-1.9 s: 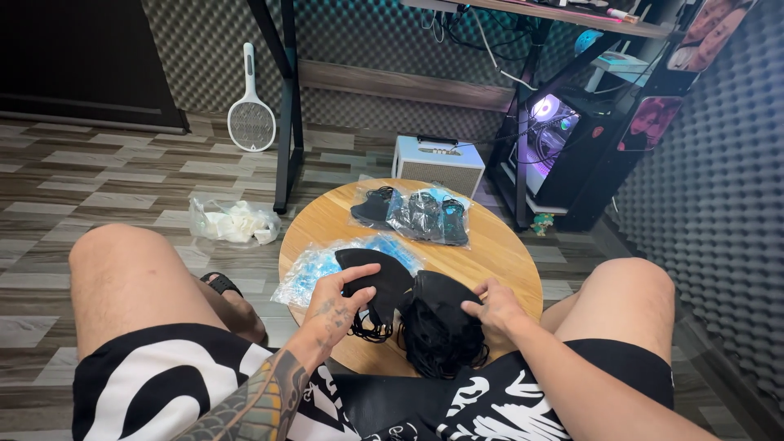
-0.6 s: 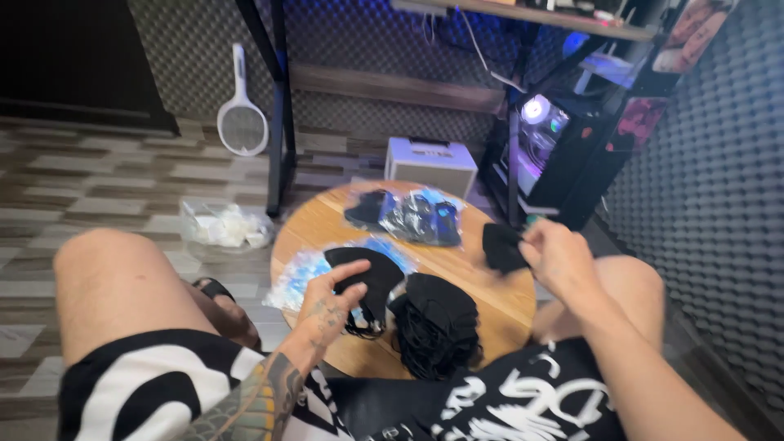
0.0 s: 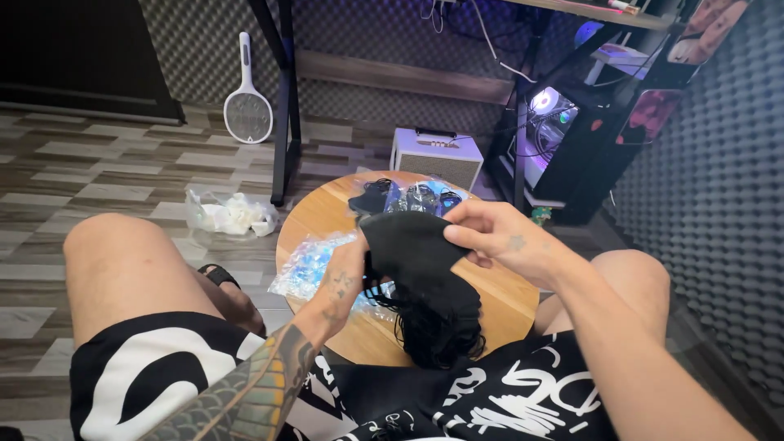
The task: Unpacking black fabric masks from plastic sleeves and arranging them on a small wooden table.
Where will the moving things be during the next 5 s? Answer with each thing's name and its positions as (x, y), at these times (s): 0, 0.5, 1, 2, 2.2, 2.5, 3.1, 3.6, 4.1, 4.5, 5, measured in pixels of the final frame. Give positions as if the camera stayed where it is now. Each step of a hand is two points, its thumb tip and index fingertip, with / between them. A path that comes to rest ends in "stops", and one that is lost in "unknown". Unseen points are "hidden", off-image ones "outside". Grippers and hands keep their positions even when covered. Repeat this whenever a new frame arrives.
stack of black fabric masks: (385, 267) (410, 240) (423, 220) (444, 237) (435, 249) (421, 247) (370, 276) (367, 275) (375, 267) (398, 250) (394, 242)
black fabric mask: (413, 245) (422, 232) hidden hidden hidden hidden hidden hidden hidden hidden hidden
black fabric mask: hidden hidden hidden hidden hidden hidden (439, 295) (447, 278) (405, 250) (407, 250) hidden
left hand: (377, 219)/(403, 234) (416, 235)/(419, 234) (413, 225)/(373, 176) (437, 221)/(384, 201) (398, 199)/(392, 238) (392, 210)/(379, 241) (333, 239)/(326, 256) (335, 246)/(329, 262) (351, 232)/(353, 243) (368, 207)/(370, 237) (378, 214)/(367, 231)
right hand: (450, 233)/(439, 231) (457, 232)/(454, 223) (432, 226)/(443, 234) (473, 214)/(467, 234) (461, 219)/(455, 240) (450, 222)/(443, 246) (454, 302)/(473, 290) (477, 273)/(481, 273) (444, 234)/(444, 228) (440, 241)/(441, 239) (400, 275)/(400, 250)

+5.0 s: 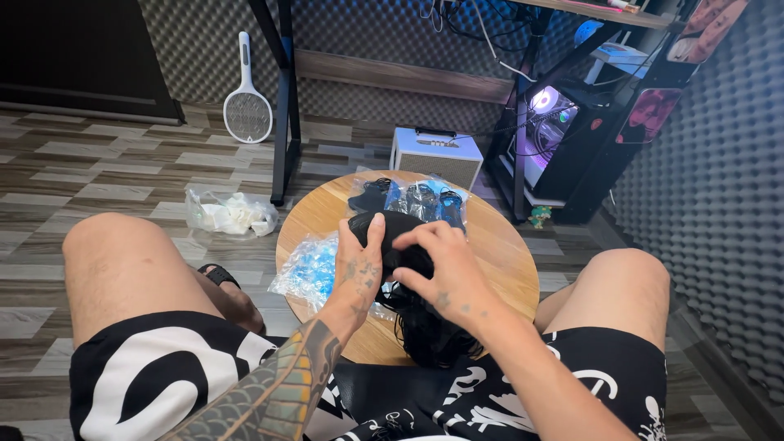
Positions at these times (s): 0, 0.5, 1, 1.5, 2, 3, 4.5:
stack of black fabric masks: (394, 238) (393, 234) (398, 232) (392, 229) (406, 224) (429, 239) (378, 266)
left hand: (378, 210)/(367, 227) (362, 208)/(355, 234) (365, 206)/(363, 226) (353, 203)/(354, 223) (377, 194)/(366, 209) (410, 200)/(402, 200) (372, 276)/(355, 260)
right hand: (400, 271)/(400, 246) (385, 301)/(380, 301) (406, 273)/(403, 281) (424, 280)/(420, 280) (468, 230)/(447, 245) (449, 223)/(456, 222) (460, 297)/(477, 289)

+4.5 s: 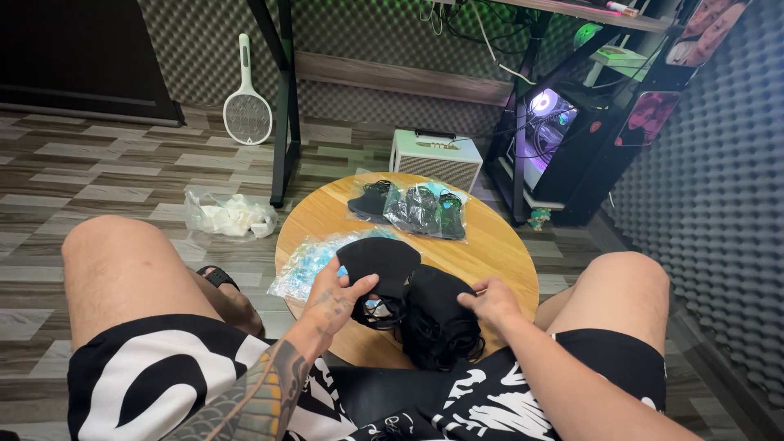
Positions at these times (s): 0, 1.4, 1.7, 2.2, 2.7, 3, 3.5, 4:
stack of black fabric masks: (379, 268) (383, 269) (399, 272) (406, 262) (418, 262) (415, 242) (408, 237) (406, 260)
black fabric mask: (440, 295) (409, 259) (410, 260) (414, 254) (420, 258) hidden hidden hidden
left hand: (373, 279)/(355, 263) (399, 274)/(391, 253) (409, 275)/(403, 249) (414, 264)/(406, 235) (405, 249)/(409, 250) (413, 244)/(405, 232) (403, 240)/(388, 227) (400, 237)/(389, 254)
right hand: (460, 300)/(477, 292) (440, 241)/(436, 239) (435, 250)/(435, 248) (438, 246)/(442, 239) (437, 249)/(450, 244) (426, 235)/(426, 245) (417, 262)/(414, 271) (434, 241)/(426, 249)

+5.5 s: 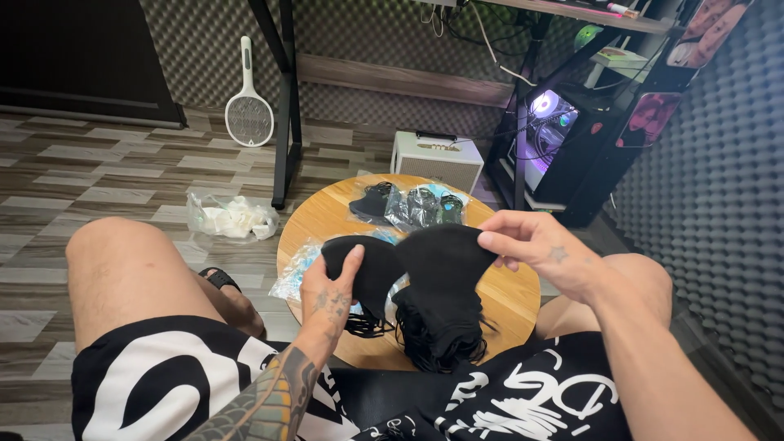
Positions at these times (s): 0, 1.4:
stack of black fabric masks: (368, 268) (408, 257)
black fabric mask: (443, 260) (416, 252)
left hand: (365, 244)/(358, 263) (416, 224)/(403, 233)
right hand: (484, 239)/(475, 241) (447, 221)/(450, 239)

